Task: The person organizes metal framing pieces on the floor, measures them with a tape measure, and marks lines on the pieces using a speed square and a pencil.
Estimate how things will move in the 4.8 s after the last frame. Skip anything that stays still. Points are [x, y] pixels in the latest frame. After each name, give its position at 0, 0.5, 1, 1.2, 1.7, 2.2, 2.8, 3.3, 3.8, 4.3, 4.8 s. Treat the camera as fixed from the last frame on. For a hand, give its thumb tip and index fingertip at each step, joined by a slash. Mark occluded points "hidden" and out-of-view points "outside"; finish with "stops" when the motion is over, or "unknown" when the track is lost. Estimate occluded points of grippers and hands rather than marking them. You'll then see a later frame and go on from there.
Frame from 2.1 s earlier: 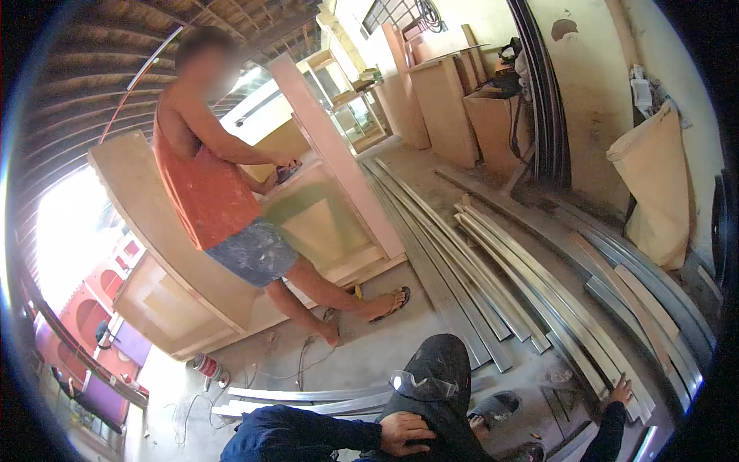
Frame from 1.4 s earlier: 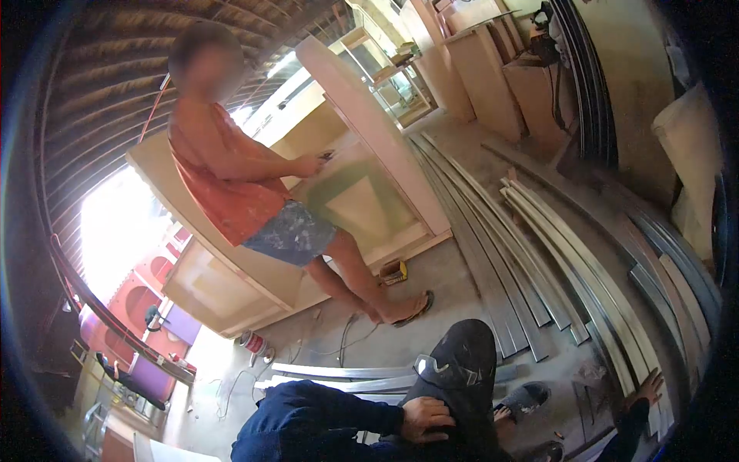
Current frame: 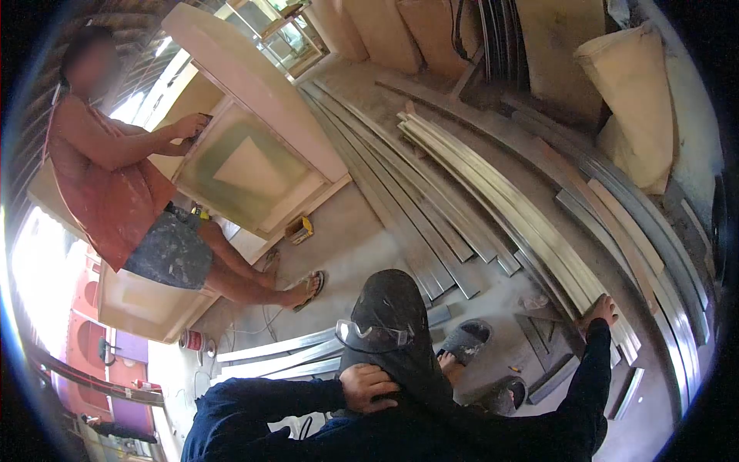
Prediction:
bundle of metal framing channels: [508, 206] [488, 227] [454, 232] [459, 242] [458, 235] [457, 234] [420, 238] [397, 230] [406, 241] [397, 239] [424, 247]
left hand: [395, 405]/[396, 388] [389, 410]/[392, 397] [457, 444]/[470, 426] [558, 314]/[531, 288] [522, 310]/[521, 316] [525, 316]/[521, 319] [507, 315]/[509, 323] [493, 314]/[494, 320] [495, 319]/[492, 328] [496, 317]/[495, 319] [492, 335]/[493, 331]
right hand: [592, 315]/[606, 294] [558, 339]/[580, 320] [526, 363]/[560, 340] [527, 367]/[563, 343] [537, 366]/[555, 356] [537, 370]/[553, 358] [512, 375]/[546, 353] [502, 368]/[531, 344] [508, 376]/[535, 350] [507, 369]/[531, 349] [489, 353]/[513, 331]

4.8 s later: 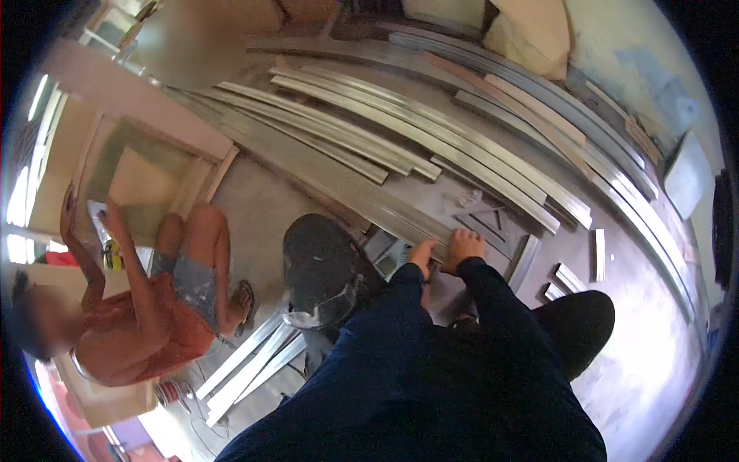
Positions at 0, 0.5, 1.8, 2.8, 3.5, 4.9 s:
bundle of metal framing channels: [335, 182] [340, 174] [321, 171] [321, 171] hidden hidden
bundle of metal framing channels: [421, 139] [421, 139] [408, 123] [386, 171] [340, 180] [310, 171]
left hand: [440, 244]/[439, 241] [412, 224]/[416, 230] [446, 227]/[427, 230] [489, 225]/[484, 227] [452, 223]/[449, 217] [432, 222]/[434, 227]
right hand: [446, 262]/[461, 233] [432, 236]/[444, 208] [507, 207]/[514, 189] [528, 303]/[548, 266] [500, 287]/[513, 247] [442, 254]/[457, 209]

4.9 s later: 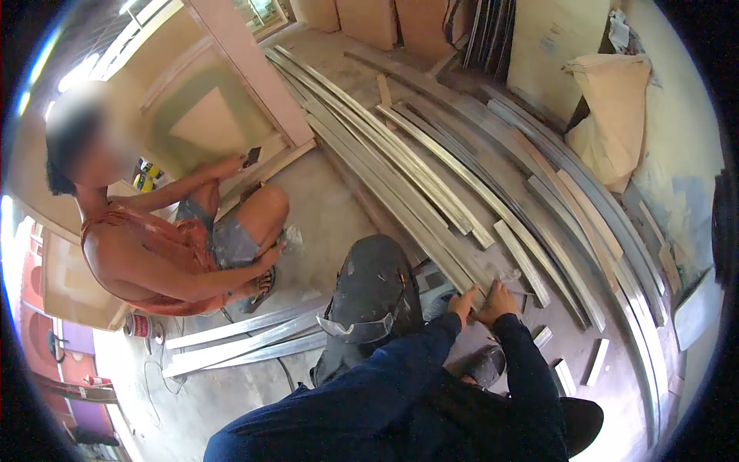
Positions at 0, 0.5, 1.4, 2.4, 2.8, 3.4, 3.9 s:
bundle of metal framing channels: [395, 196] [392, 198] [394, 203] [409, 214] stops
left hand: [476, 283]/[473, 289] [466, 282]/[462, 282] [466, 285]/[464, 292] outside unknown
right hand: [473, 314]/[500, 280] [469, 301]/[492, 271] [471, 313]/[491, 280] [489, 336]/[510, 300] [485, 327]/[500, 297] stops

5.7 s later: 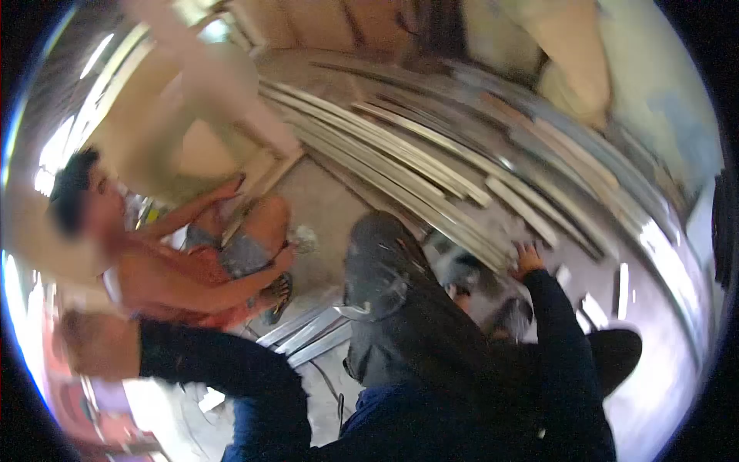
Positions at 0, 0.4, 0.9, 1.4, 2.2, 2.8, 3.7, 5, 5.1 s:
pair of metal framing channels: [491, 162] [491, 162] [491, 162] [474, 151] [477, 152] [472, 152] [472, 148] [484, 190] [482, 191]
left hand: [79, 308]/[74, 310] [517, 281]/[498, 242] [509, 272]/[500, 266] [506, 271]/[496, 266] [513, 274]/[509, 274] [523, 266]/[519, 271] [531, 277]/[527, 274] [555, 242]/[565, 247] [556, 244]/[565, 249]
right hand: [510, 271]/[518, 243] [508, 255]/[520, 234] [494, 230]/[502, 209] [551, 215]/[560, 198] [565, 229]/[577, 211] [573, 231]/[577, 222] [577, 241]/[584, 229] [591, 307]/[613, 277] [589, 309]/[615, 279]

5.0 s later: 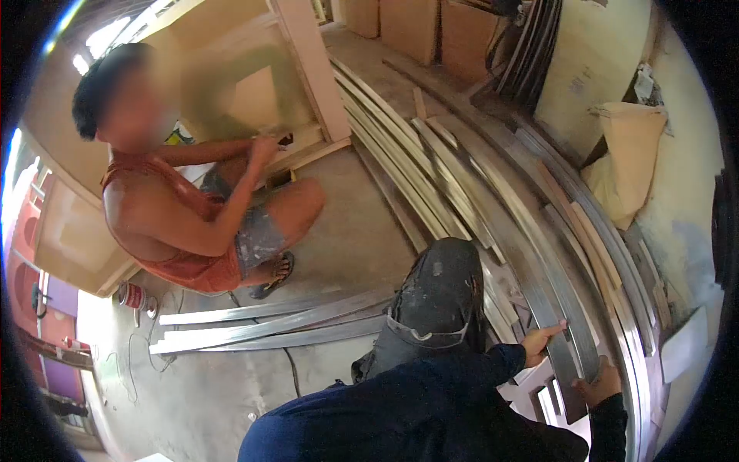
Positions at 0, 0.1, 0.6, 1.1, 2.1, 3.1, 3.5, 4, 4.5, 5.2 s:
pair of metal framing channels: [520, 254] [518, 254] [517, 251] [512, 246] [512, 244] [497, 234] [499, 236] [510, 242] [513, 248] [504, 238]
right hand: [573, 386]/[598, 366] [571, 387]/[599, 368] [567, 390]/[591, 369] [563, 385]/[581, 376] [555, 355]/[576, 329] [586, 398]/[593, 377] [591, 408]/[594, 392] [581, 423]/[586, 415] [577, 430]/[581, 418] [546, 398]/[587, 350]

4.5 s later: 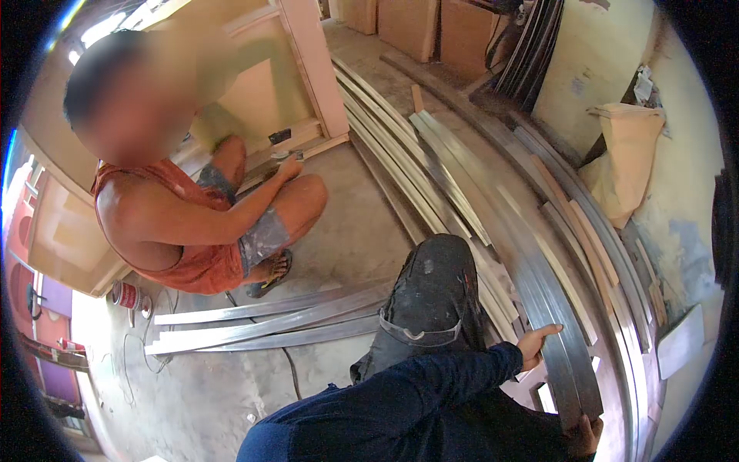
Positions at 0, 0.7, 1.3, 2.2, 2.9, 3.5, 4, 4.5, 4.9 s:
pair of metal framing channels: [520, 245] [511, 235] [519, 243] [461, 228] [445, 215] [457, 228] [449, 223] [437, 206] [437, 206]
left hand: [560, 327]/[565, 330] [557, 325]/[561, 327] [545, 299]/[545, 300] [505, 285]/[498, 289] [501, 300]/[496, 303] [508, 302]/[497, 300] [521, 306]/[498, 298] [520, 310]/[502, 303] [531, 314]/[513, 304]
right hand: [581, 425]/[584, 414] [551, 394]/[591, 346] [552, 390]/[588, 349] [530, 366]/[557, 324] [504, 329]/[526, 293] [497, 325]/[515, 296] [499, 317]/[512, 294] [498, 323]/[514, 299] [507, 311]/[529, 300]

